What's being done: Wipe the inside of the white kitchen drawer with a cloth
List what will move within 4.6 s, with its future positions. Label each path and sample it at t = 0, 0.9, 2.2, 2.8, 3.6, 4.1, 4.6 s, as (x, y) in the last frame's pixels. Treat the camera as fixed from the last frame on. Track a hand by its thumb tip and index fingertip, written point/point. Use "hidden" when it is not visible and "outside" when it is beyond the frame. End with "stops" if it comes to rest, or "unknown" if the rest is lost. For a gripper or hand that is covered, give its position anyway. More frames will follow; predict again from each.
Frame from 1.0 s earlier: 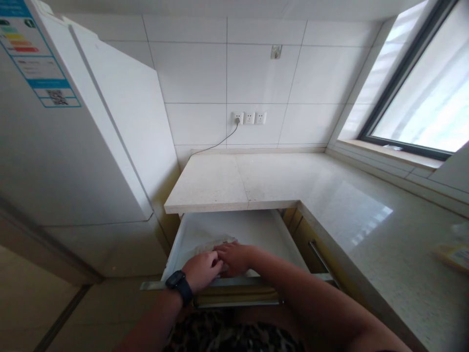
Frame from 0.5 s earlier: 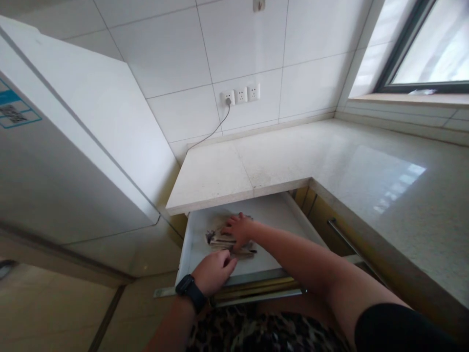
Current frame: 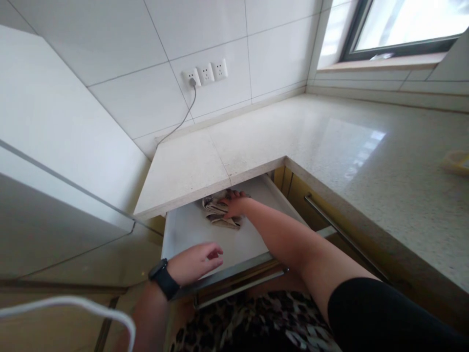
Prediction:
left hand: (222, 255)/(222, 255) (213, 225)/(208, 232) (213, 230)/(208, 236) stops
right hand: (224, 221)/(220, 202) (231, 216)/(228, 197) stops

